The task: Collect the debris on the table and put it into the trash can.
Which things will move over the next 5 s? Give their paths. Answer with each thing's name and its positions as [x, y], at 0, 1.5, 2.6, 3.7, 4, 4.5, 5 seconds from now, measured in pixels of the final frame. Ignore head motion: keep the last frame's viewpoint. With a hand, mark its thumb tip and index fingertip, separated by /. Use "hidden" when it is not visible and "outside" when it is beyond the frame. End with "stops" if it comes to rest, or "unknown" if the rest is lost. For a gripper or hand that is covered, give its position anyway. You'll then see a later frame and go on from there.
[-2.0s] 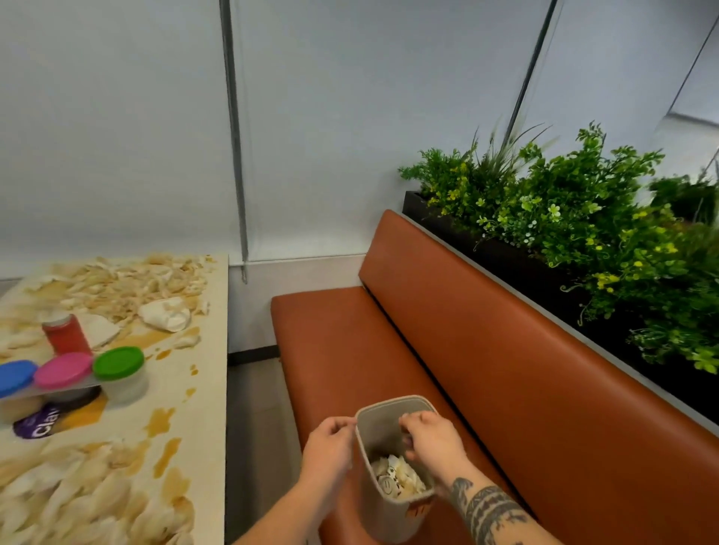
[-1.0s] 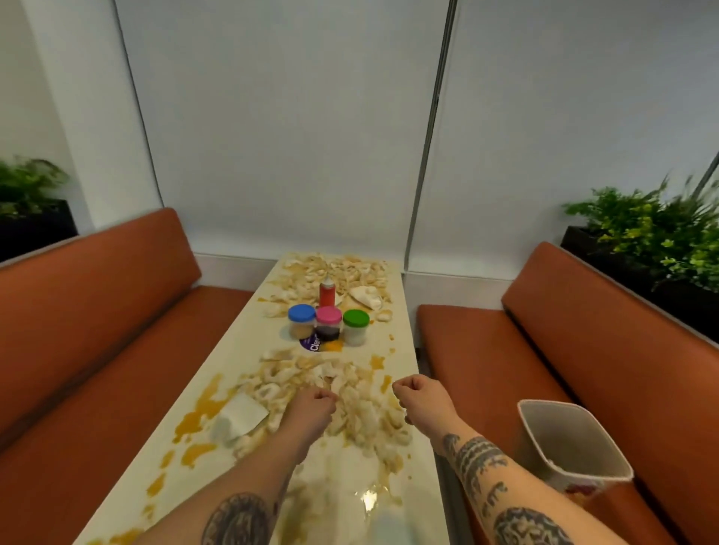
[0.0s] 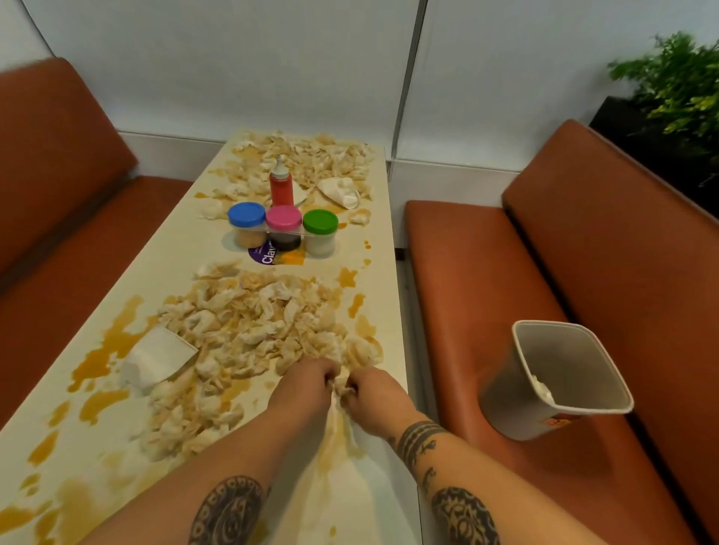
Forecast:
handful of soiled tissue scraps: [337, 380] [304, 358] [284, 347] [257, 349] [233, 356] [237, 354] [219, 359]
handful of soiled tissue scraps: hidden hidden [344, 341] [327, 346] [322, 372] [327, 351] [313, 371]
left hand: [323, 385]/[341, 379] [296, 333]/[293, 328] [286, 328]/[294, 331] [259, 324]/[261, 327] [238, 338]/[237, 339] [237, 332]/[236, 338] [214, 338]/[210, 336]
right hand: [349, 390]/[352, 398] [337, 328]/[347, 316] [335, 343]/[335, 324] [313, 347]/[308, 338] [313, 391]/[314, 375] [308, 345]/[324, 351] [301, 378]/[310, 387]

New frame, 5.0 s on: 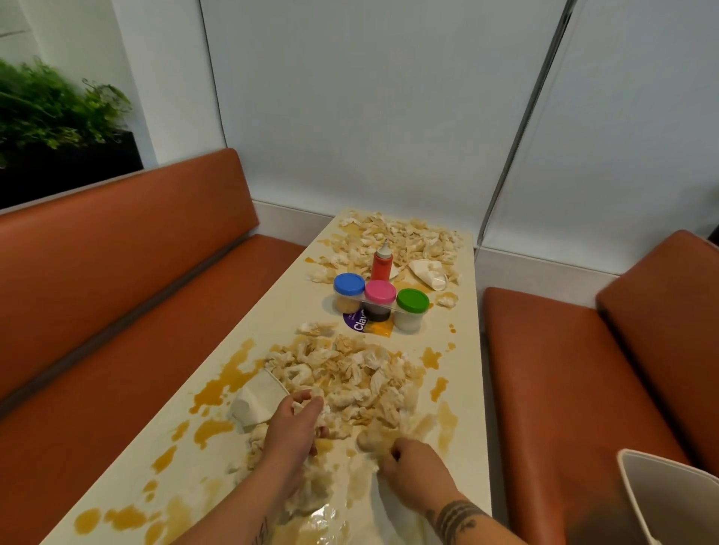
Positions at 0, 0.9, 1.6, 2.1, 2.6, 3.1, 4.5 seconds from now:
handful of soiled tissue scraps: [308, 414] [463, 433] [700, 467] outside outside hidden hidden
handful of soiled tissue scraps: [388, 449] [542, 459] outside outside outside hidden hidden
left hand: [319, 395]/[316, 392] [480, 415]/[493, 415] outside [714, 480]/[718, 474] [659, 449]/[672, 452] [404, 414]/[416, 415] [256, 411]/[275, 425]
right hand: [385, 455]/[392, 467] [559, 453]/[546, 446] outside outside outside/[713, 479] [482, 428]/[475, 417] [299, 448]/[280, 434]

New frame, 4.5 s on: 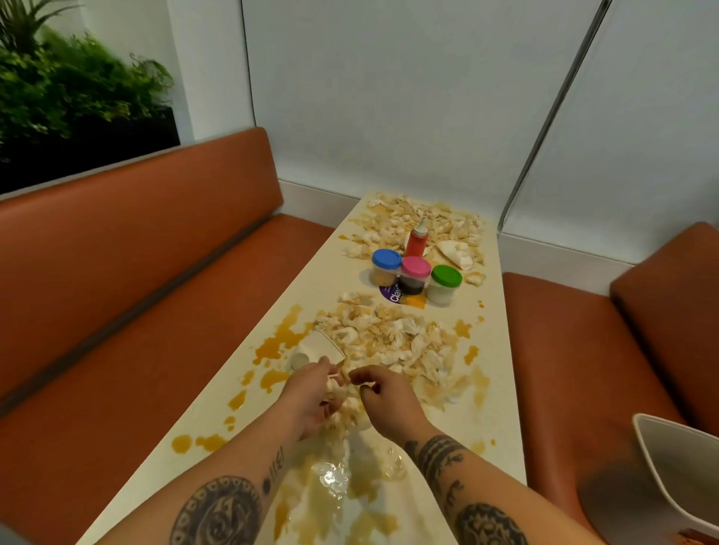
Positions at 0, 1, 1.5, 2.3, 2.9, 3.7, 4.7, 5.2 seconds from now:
handful of soiled tissue scraps: [335, 389] [333, 377] [291, 385] [314, 411] [330, 371] [348, 395] [320, 387] [385, 371]
handful of soiled tissue scraps: hidden hidden [346, 435] [367, 374] [373, 373] [383, 388] [436, 413] [480, 429]
left hand: [325, 358]/[340, 371] [328, 351]/[338, 361] [294, 381]/[301, 375] [322, 400]/[314, 405] [339, 359]/[347, 363] [363, 393]/[361, 397] [329, 387]/[323, 391] [391, 372]/[389, 370]
right hand: [366, 389]/[348, 377] [359, 366]/[347, 362] [350, 427]/[352, 426] [368, 347]/[357, 366] [379, 350]/[366, 366] [388, 364]/[376, 388] [439, 395]/[438, 406] [487, 419]/[493, 426]

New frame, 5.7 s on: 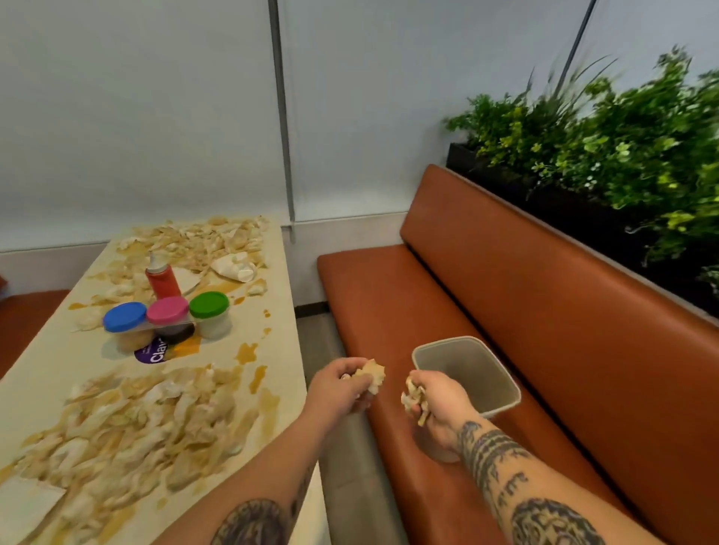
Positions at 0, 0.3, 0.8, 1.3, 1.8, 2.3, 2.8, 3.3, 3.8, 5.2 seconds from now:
handful of soiled tissue scraps: [368, 375] [441, 359] [461, 388] hidden hidden hidden hidden hidden hidden hidden
handful of soiled tissue scraps: [415, 399] [476, 374] [476, 391] hidden hidden hidden hidden hidden hidden hidden
handful of soiled tissue scraps: hidden hidden hidden hidden hidden hidden [175, 462] [155, 455] [147, 451] [52, 507]
left hand: [373, 381]/[372, 369] [444, 361]/[443, 352] [455, 353]/[463, 342] [385, 358]/[397, 353] [149, 469]/[170, 460] [160, 465]/[175, 454] [161, 436]/[179, 439] [140, 441]/[151, 438] [145, 434]/[147, 431] [64, 491]/[30, 497]
right hand: [411, 381]/[409, 381] [477, 355]/[472, 356] [491, 338]/[484, 338] [421, 348]/[418, 349] [256, 411]/[250, 404] [224, 432]/[251, 406] [186, 452]/[192, 446] [224, 413]/[204, 407] [209, 417]/[215, 405] [170, 448]/[166, 449]

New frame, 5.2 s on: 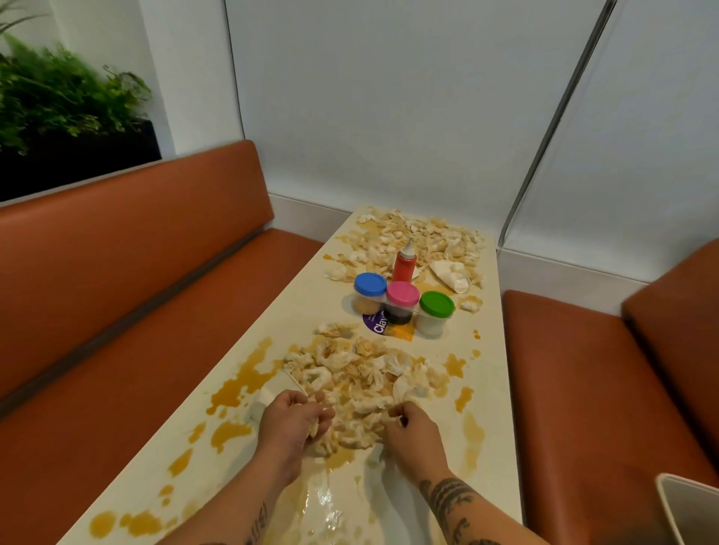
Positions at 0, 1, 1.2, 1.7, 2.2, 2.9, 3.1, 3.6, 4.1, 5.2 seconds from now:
handful of soiled tissue scraps: [315, 420] [295, 433] [295, 432] [282, 432] [313, 425] [448, 458] [567, 509] outside outside hidden
handful of soiled tissue scraps: [394, 420] [359, 420] [339, 418] [330, 433] [374, 418] [539, 479] [654, 528] outside outside hidden
left hand: [322, 412]/[306, 404] [301, 412]/[300, 413] [299, 413]/[298, 411] [288, 414]/[287, 415] [316, 415]/[320, 404] [458, 421]/[452, 414] [575, 477]/[576, 472] outside outside [554, 431]/[576, 431]
right hand: [392, 423]/[388, 422] [355, 429]/[365, 428] [327, 425]/[333, 402] [318, 435]/[330, 436] [359, 426]/[365, 414] [519, 458]/[515, 466] [648, 513]/[631, 515] outside outside [614, 439]/[611, 433]

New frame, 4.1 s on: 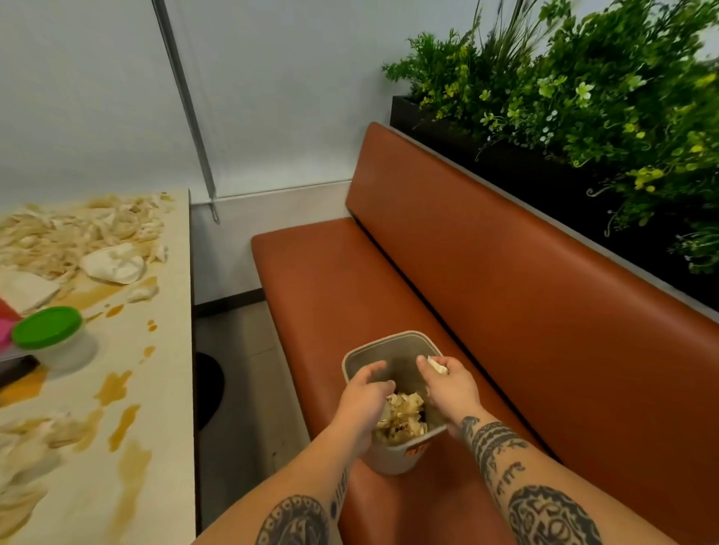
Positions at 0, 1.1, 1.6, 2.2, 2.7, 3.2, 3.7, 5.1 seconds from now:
left hand: [392, 386]/[391, 365] [78, 467]/[105, 447] outside outside outside outside outside outside
right hand: [420, 356]/[425, 364] [180, 411]/[178, 406] outside outside outside outside outside outside

